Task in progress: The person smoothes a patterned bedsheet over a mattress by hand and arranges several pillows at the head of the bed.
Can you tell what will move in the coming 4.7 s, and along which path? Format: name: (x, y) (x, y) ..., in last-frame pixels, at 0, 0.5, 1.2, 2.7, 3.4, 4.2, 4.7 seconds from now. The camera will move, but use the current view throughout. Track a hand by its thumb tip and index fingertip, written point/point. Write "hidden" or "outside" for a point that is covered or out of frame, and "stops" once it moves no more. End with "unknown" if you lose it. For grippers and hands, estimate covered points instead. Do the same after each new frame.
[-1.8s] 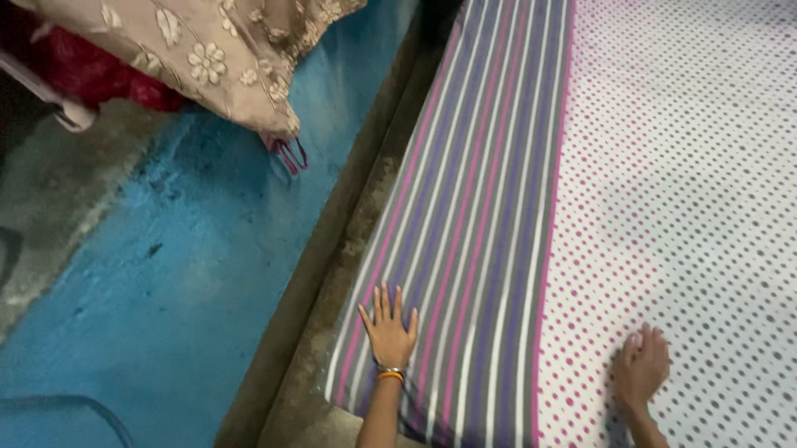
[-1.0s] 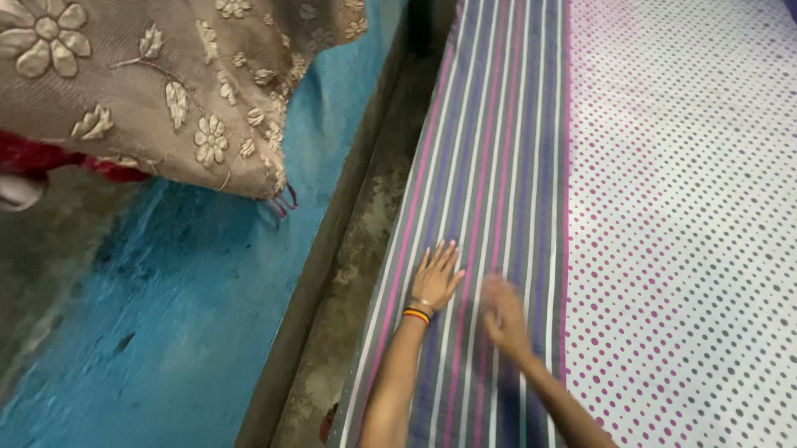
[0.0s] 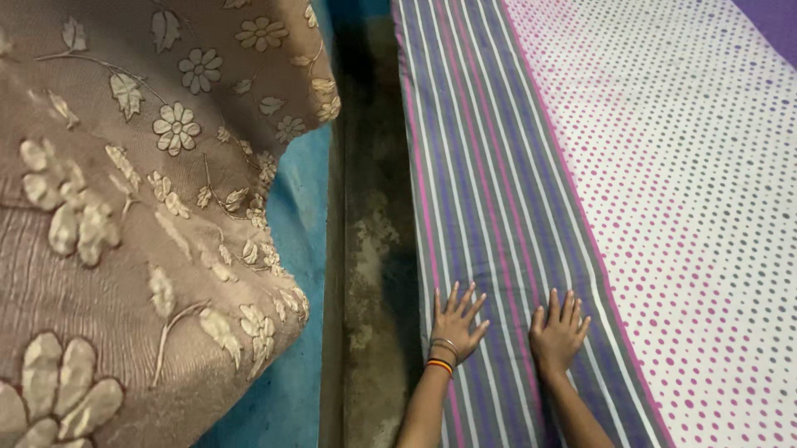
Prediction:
striped and polka-dot bedsheet: (610, 212) (597, 211) (585, 161) (570, 103) (560, 81) (548, 66) (526, 57)
left hand: (488, 324)/(483, 294) (484, 321)/(479, 291) (462, 249)/(465, 225) (465, 181)/(473, 165) (447, 191)/(445, 170) (450, 125)/(450, 109) (413, 106)/(401, 88)
right hand: (540, 308)/(556, 290) (537, 306)/(551, 287) (490, 241)/(506, 220) (500, 166)/(521, 154) (447, 171)/(452, 151) (505, 137)/(528, 127) (408, 116)/(415, 96)

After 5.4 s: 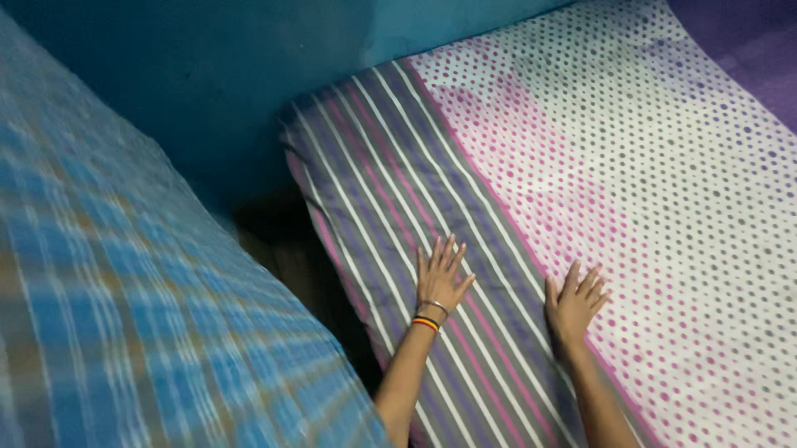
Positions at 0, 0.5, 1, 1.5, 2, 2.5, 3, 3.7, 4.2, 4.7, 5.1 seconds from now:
striped and polka-dot bedsheet: (573, 224) (576, 237) (564, 206) (549, 197) (535, 189) (545, 194) (538, 193) (530, 205) (530, 203) (530, 197) (515, 187)
left hand: (474, 275)/(466, 243) (448, 278)/(430, 252) (465, 258)/(447, 235) (435, 204)/(426, 177) (412, 198)/(399, 175) (403, 199)/(382, 177) (308, 187)/(312, 202) (368, 164)/(358, 185) (343, 154)/(347, 163) (346, 164)/(343, 176) (349, 182)/(345, 180)
right hand: (549, 279)/(579, 261) (453, 275)/(461, 246) (474, 256)/(484, 224) (487, 202)/(504, 181) (426, 192)/(437, 167) (431, 193)/(437, 168) (342, 189)/(337, 167) (443, 167)/(452, 148) (444, 165)/(451, 147) (446, 162)/(452, 144) (448, 160)/(454, 142)

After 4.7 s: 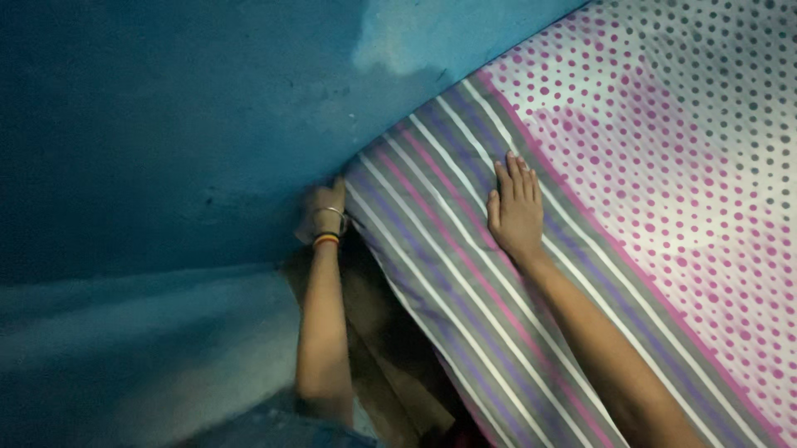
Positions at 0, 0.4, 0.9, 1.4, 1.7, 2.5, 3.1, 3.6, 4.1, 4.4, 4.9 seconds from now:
striped and polka-dot bedsheet: (616, 224) (597, 216) (594, 212) (599, 208) (599, 207) (620, 227) (714, 334) (731, 354) (738, 370) (747, 384) (777, 398)
left hand: (332, 176)/(330, 184) (344, 206)/(336, 198) (327, 166)/(344, 169) (364, 161)/(347, 165) (350, 163)/(319, 175) (397, 183)/(367, 148) (560, 358)/(560, 312) (467, 375)/(448, 348) (444, 349)/(432, 323) (561, 428)/(556, 392) outside/(576, 438)
right hand: (494, 192)/(500, 162) (495, 186)/(501, 156) (493, 187)/(500, 157) (497, 190)/(502, 159) (496, 188)/(501, 158) (486, 183)/(490, 146) outside (546, 428)/(556, 403) outside outside/(711, 435) outside

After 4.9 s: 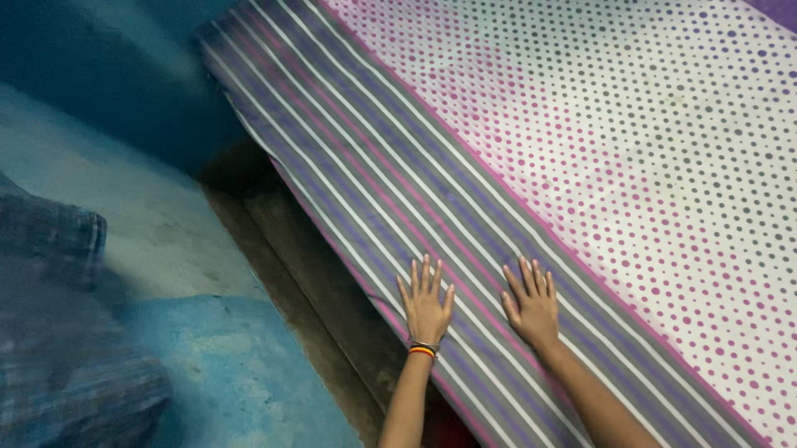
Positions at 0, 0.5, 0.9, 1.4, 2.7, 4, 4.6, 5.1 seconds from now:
striped and polka-dot bedsheet: (548, 187) (571, 220) (632, 273) (674, 299) (726, 363) outside outside outside
left hand: (454, 286)/(438, 259) (449, 291)/(436, 266) (426, 313)/(409, 291) (514, 327)/(503, 300) (578, 423)/(562, 394) outside outside outside
right hand: (503, 294)/(506, 266) (509, 292)/(511, 265) (487, 402)/(469, 382) outside (641, 433)/(633, 406) outside outside outside

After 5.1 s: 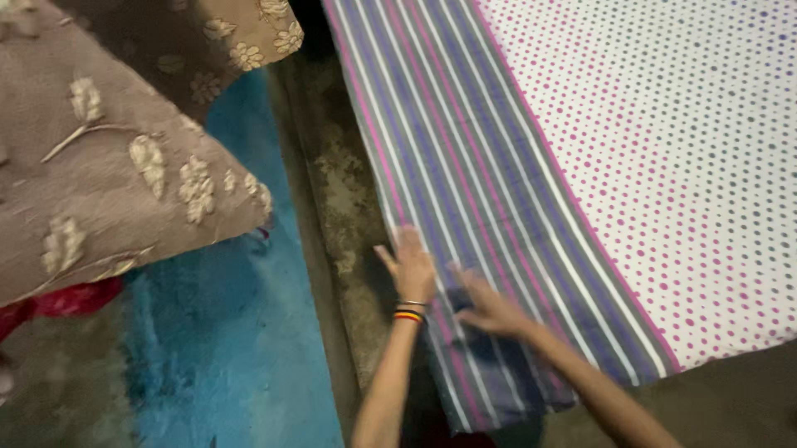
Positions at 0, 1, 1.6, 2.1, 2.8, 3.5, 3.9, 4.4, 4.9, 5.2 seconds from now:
striped and polka-dot bedsheet: (579, 187) (600, 185) (698, 193) (710, 179) (736, 178) (666, 159) (666, 160) (688, 151) (718, 146) (729, 146)
left hand: (423, 253)/(411, 228) (456, 293)/(448, 268) (493, 301)/(478, 271) (642, 322)/(640, 285) (653, 346)/(651, 309) (718, 317)/(704, 279) (719, 357)/(716, 322) (728, 230)/(721, 201) (757, 239)/(728, 205) (757, 243)/(729, 208)
right hand: (460, 318)/(457, 268) (484, 335)/(474, 307) (598, 334)/(586, 302) (668, 294)/(652, 268) (676, 359)/(660, 317) (712, 235)/(736, 217) outside (753, 189)/(762, 169) (783, 210)/(784, 201) (793, 220)/(793, 212)

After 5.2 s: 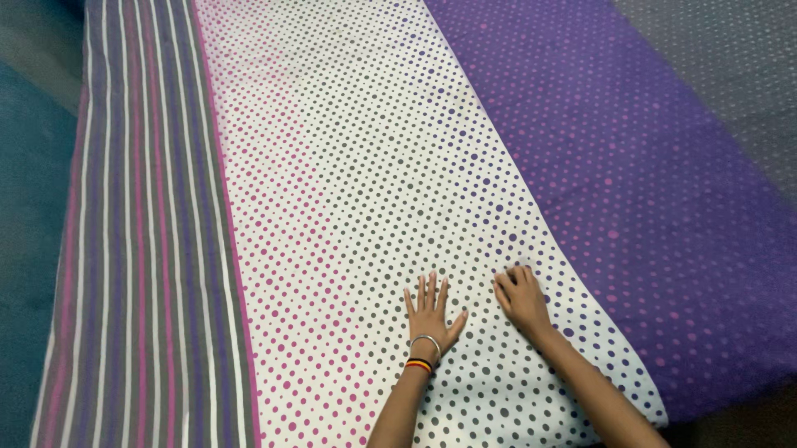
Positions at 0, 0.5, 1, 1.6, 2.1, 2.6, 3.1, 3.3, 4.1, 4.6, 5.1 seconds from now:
striped and polka-dot bedsheet: (430, 218) (442, 210) (448, 202) (453, 194) (480, 175) (513, 182) (526, 187) (525, 181) (523, 149) (555, 142) (584, 132)
left hand: (466, 312)/(443, 277) (502, 388)/(509, 351) (530, 275)/(518, 240) (558, 333)/(554, 296) (586, 386)/(595, 357) (618, 258)/(603, 229) (620, 261)/(605, 231) (621, 262)/(605, 230) (612, 264)/(597, 235) (608, 253)/(599, 226) (727, 209)/(711, 179)
right hand: (495, 287)/(498, 278) (517, 295)/(518, 290) (520, 236)/(534, 212) (562, 280)/(586, 257) (641, 315)/(683, 307) (603, 222)/(618, 201) (652, 255)/(677, 236) (693, 279)/(727, 264) (645, 197)/(661, 175) (753, 254)/(784, 237) (710, 177)/(727, 153)

